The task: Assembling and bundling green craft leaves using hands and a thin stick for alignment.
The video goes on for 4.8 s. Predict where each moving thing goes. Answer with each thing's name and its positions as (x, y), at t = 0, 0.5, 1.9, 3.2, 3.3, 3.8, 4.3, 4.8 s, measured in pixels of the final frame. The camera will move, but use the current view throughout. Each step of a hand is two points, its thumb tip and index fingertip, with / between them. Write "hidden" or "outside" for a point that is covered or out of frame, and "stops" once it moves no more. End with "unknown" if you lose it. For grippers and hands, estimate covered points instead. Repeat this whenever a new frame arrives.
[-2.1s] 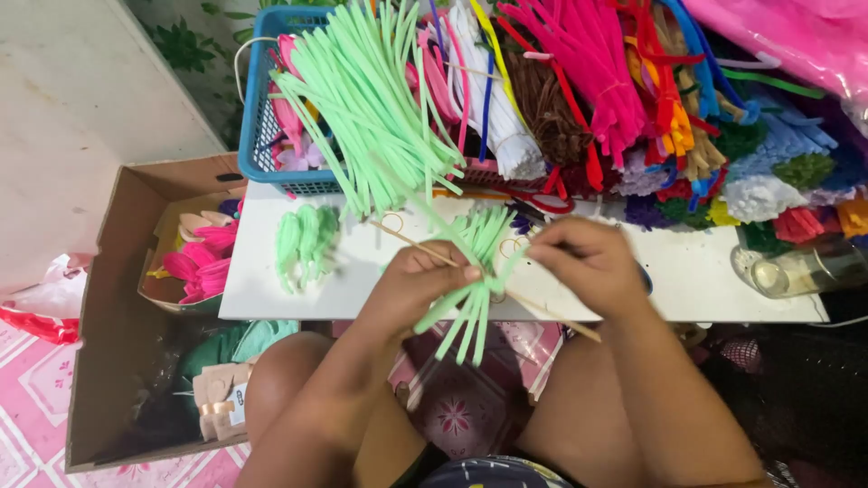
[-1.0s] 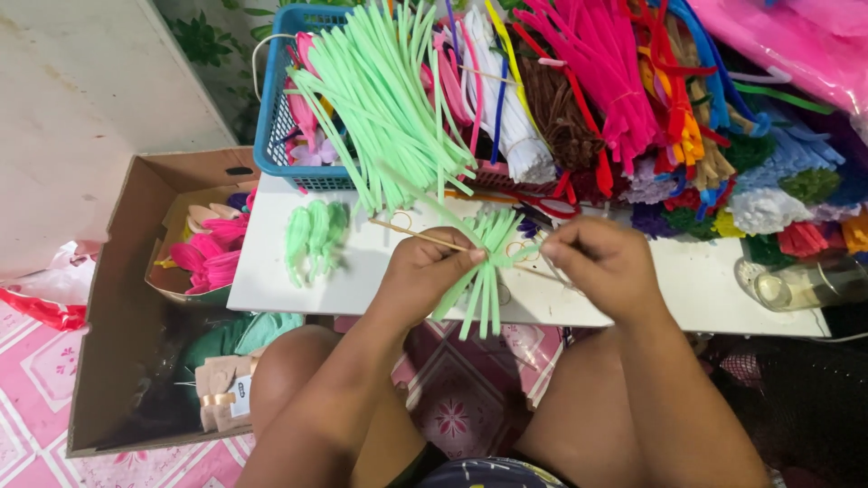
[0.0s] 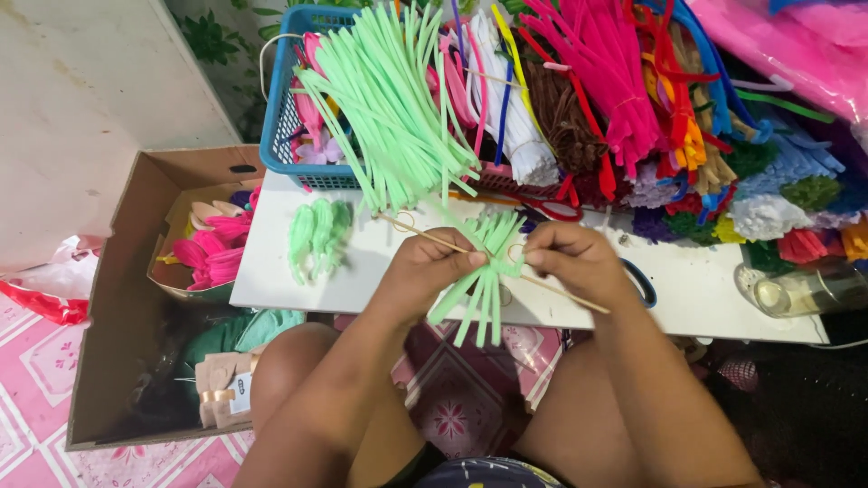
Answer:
green pipe-cleaner leaf bundle: (486, 274) (493, 267) (542, 253) (551, 315) (545, 280) (555, 303) (555, 317) (559, 305)
thin wooden stick: (491, 262) (496, 252) (523, 221) hidden hidden hidden (525, 299) (518, 274)
left hand: (480, 256)/(469, 260) (480, 249)/(473, 256) (518, 243)/(525, 239) (513, 281)/(511, 279) (517, 266)/(522, 266) (521, 273)/(519, 273) (511, 273)/(512, 271) (510, 272)/(512, 275)
right hand: (529, 257)/(530, 257) (529, 254)/(523, 253) (557, 233)/(545, 229) (556, 283)/(567, 290) (560, 261)/(556, 255) (559, 277)/(554, 276) (562, 289)/(558, 298) (570, 284)/(561, 292)

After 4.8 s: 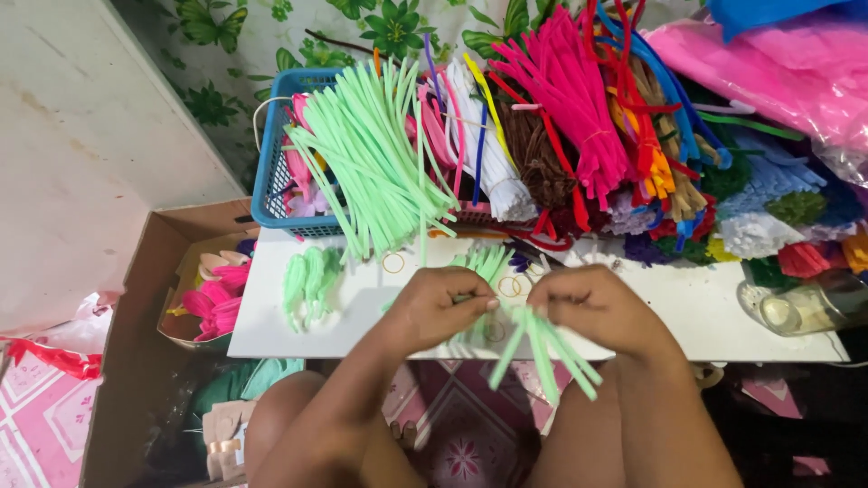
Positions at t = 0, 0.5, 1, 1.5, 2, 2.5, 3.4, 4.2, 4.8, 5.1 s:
green pipe-cleaner leaf bundle: (537, 336) (528, 312) (530, 299) (530, 319) (539, 351) (522, 303) (501, 311) (416, 271) (480, 285) (494, 288)
thin wooden stick: (495, 306) (488, 283) (492, 299) (497, 317) (501, 335) (492, 266) (479, 284) (506, 263) hidden hidden
left hand: (486, 306)/(488, 309) (486, 304)/(486, 309) (493, 301)/(500, 297) (489, 302)/(489, 303) (494, 314)/(492, 324) (489, 280)/(494, 285) (486, 287)/(485, 280) (400, 244)/(402, 232) (481, 278)/(482, 259) (475, 283)/(479, 274)
right hand: (548, 314)/(540, 323) (548, 293)/(538, 297) (551, 283)/(536, 275) (542, 298)/(533, 293) (545, 320)/(539, 331) (539, 285)/(526, 286) (519, 296)/(511, 296) (557, 278)/(555, 280) (502, 280)/(497, 261) (517, 268)/(510, 277)

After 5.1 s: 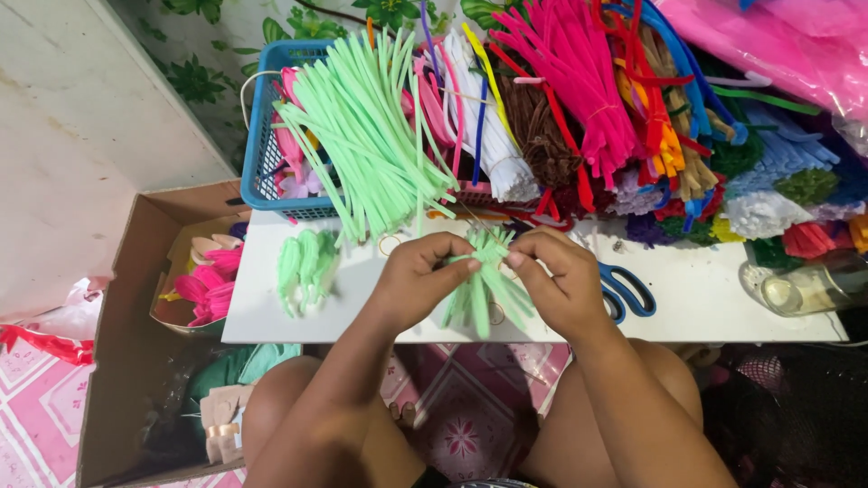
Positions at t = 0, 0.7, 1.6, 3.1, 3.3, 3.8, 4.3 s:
green pipe-cleaner leaf bundle: (488, 274) (482, 281) (557, 242) (496, 266) (484, 284) (478, 284) hidden
left hand: (469, 269)/(473, 260) (486, 281)/(489, 247) (454, 290)/(457, 284) (489, 281)/(470, 288) (499, 298)/(516, 299) (473, 302)/(473, 229) (489, 303)/(485, 321)
right hand: (511, 252)/(505, 262) (501, 290)/(496, 247) (587, 219)/(585, 223) (462, 311)/(449, 301) (455, 331)/(449, 331) (475, 311)/(482, 324) (513, 306)/(527, 314)

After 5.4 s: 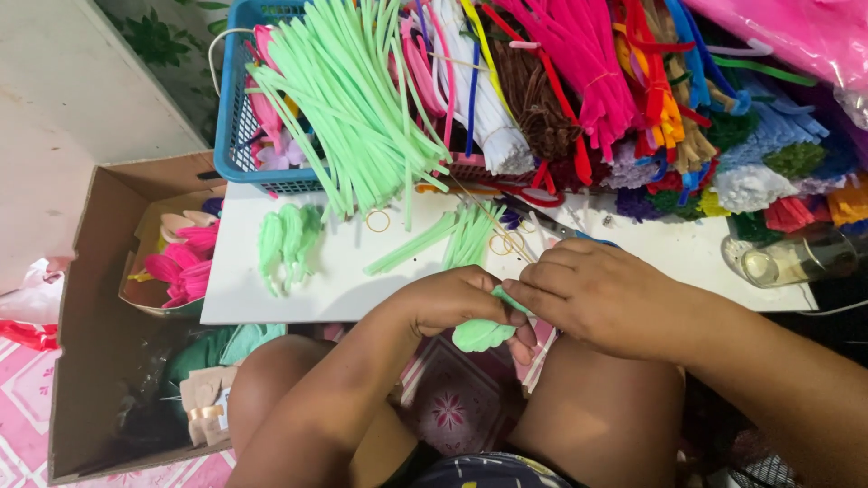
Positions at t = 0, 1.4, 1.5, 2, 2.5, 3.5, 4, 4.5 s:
green pipe-cleaner leaf bundle: (486, 329) (493, 302) (492, 303) (515, 322) (531, 279) (517, 257) (507, 261) (507, 263)
left hand: (511, 324)/(524, 336) (505, 287)/(509, 291) (507, 286)/(517, 290) (520, 308)/(506, 318) (510, 290)/(512, 297) (498, 264)/(496, 273) (508, 264)/(499, 286) (498, 299)/(474, 310)
right hand: (546, 318)/(508, 285) (542, 282)/(537, 276) (555, 275)/(545, 256) (518, 294)/(510, 283) (543, 296)/(548, 291) (533, 278)/(529, 275) (522, 259)/(525, 254) (509, 283)/(533, 277)

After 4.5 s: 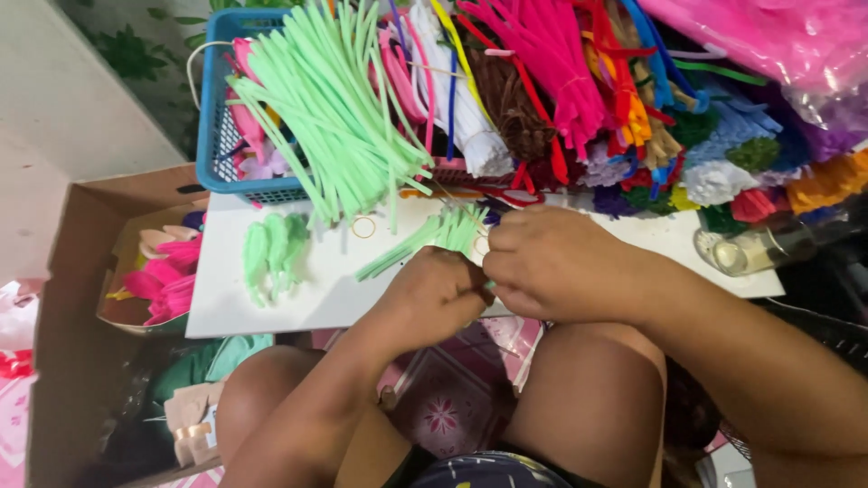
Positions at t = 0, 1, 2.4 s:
green pipe-cleaner leaf bundle: (487, 261) (488, 264) (474, 302)
left hand: (481, 297)/(458, 309) (488, 283)/(481, 290) (489, 289)/(489, 295)
right hand: (490, 281)/(513, 273) (504, 256)/(497, 238) (497, 265)/(487, 263)

